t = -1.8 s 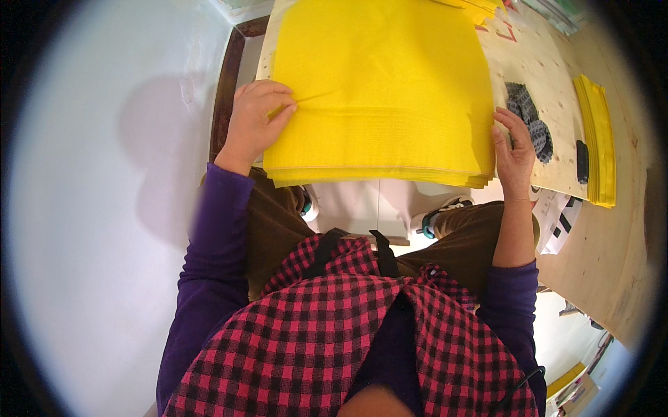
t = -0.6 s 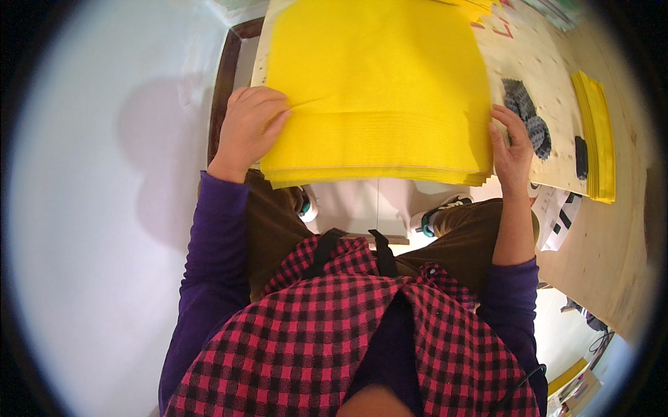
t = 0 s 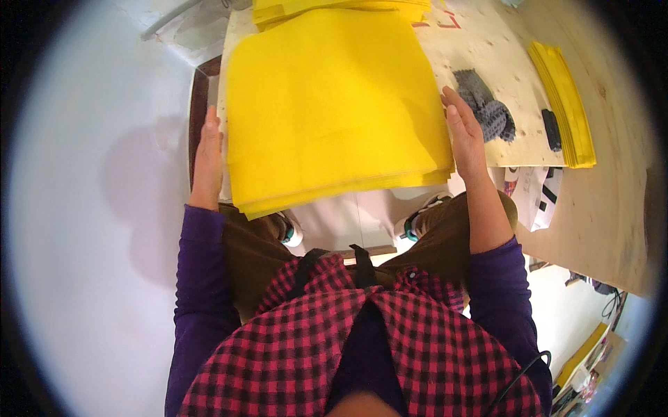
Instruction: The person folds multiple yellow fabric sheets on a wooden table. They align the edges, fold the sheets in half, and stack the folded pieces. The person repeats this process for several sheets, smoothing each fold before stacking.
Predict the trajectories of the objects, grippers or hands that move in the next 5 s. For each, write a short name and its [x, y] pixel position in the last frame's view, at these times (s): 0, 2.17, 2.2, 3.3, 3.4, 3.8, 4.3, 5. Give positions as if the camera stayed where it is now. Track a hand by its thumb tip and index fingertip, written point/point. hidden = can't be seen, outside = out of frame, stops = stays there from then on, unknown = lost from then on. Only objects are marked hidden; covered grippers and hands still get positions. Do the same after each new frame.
yellow fabric sheets: [334, 102] [334, 102] [334, 102] [334, 102] [334, 102] [336, 93] [332, 86] [333, 83]
left hand: [224, 127]/[226, 109] [388, 126]/[400, 99] [391, 129]/[403, 101] [403, 149]/[404, 110] [403, 150]/[404, 109] unknown
right hand: [449, 107]/[445, 92] [458, 124]/[459, 111] [456, 126]/[457, 112] [433, 144]/[438, 126] [432, 141]/[438, 125] [431, 131]/[440, 118] [426, 118]/[435, 107] [435, 128]/[435, 103]

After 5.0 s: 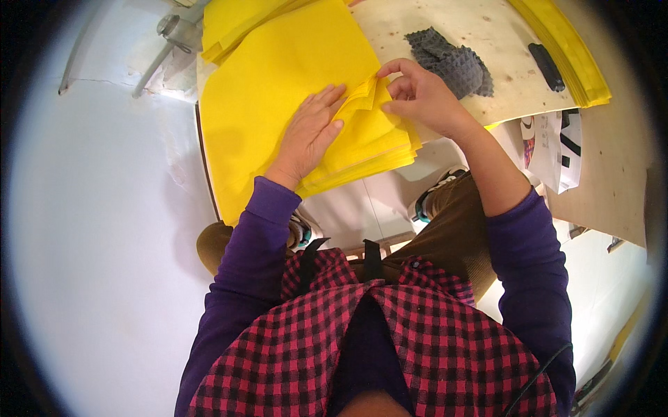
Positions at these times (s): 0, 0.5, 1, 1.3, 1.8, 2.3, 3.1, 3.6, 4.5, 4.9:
left hand: [342, 123]/[345, 96] [350, 136]/[347, 97] [343, 125]/[344, 96] [346, 130]/[348, 97] [356, 144]/[351, 96] [343, 127]/[342, 93] unknown
right hand: [386, 106]/[380, 79] [371, 89]/[373, 73] [380, 83]/[378, 71] [383, 99]/[371, 71] [383, 94]/[376, 84] [417, 65]/[423, 59] [448, 59]/[455, 58] [400, 125]/[395, 111] [380, 101]/[386, 95] [384, 103]/[387, 94]

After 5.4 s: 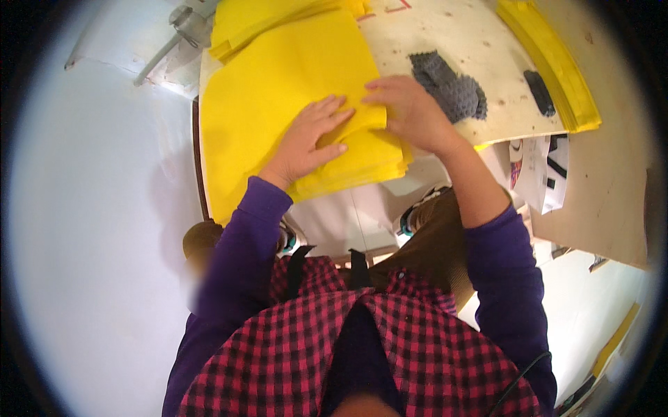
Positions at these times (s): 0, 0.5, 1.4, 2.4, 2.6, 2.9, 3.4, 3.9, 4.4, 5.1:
yellow fabric sheets: [290, 94] [281, 96] [278, 103] [275, 102] [284, 96] [285, 97] [287, 95] [281, 98] [281, 99] [265, 104]
left hand: [346, 149]/[351, 109] [353, 156]/[352, 105] [232, 197]/[233, 165] [217, 165]/[221, 158] [215, 160]/[220, 153] stops
right hand: [385, 120]/[370, 99] [387, 123]/[371, 115] [380, 108]/[379, 103] [390, 95]/[385, 89] [422, 84]/[417, 80] [417, 131]/[418, 128] [450, 96]/[454, 91] [448, 95]/[450, 93] [396, 133]/[395, 126] [381, 85]/[383, 85]

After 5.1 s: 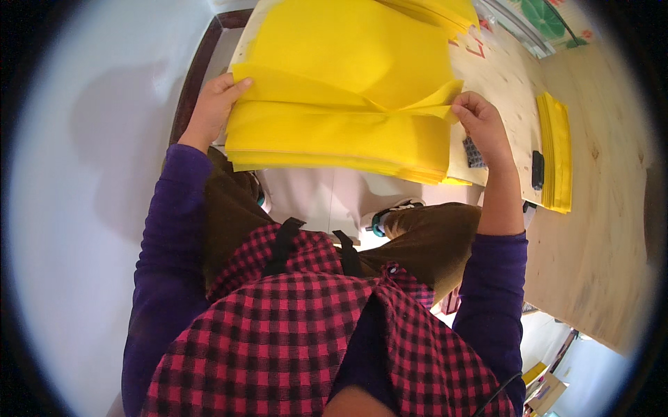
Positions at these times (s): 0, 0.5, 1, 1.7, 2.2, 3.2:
yellow fabric sheets: [350, 57] [343, 58] [344, 60] [342, 65] [325, 70] [323, 66]
left hand: [249, 78]/[256, 80] [247, 88]/[256, 87] [246, 107]/[261, 90] [236, 132]/[261, 97] [238, 133]/[261, 112] [243, 138]/[264, 117]
right hand: [453, 108]/[454, 109] [453, 105]/[453, 108] [450, 102]/[450, 105] [455, 118]/[455, 118] [481, 100]/[481, 101] outside

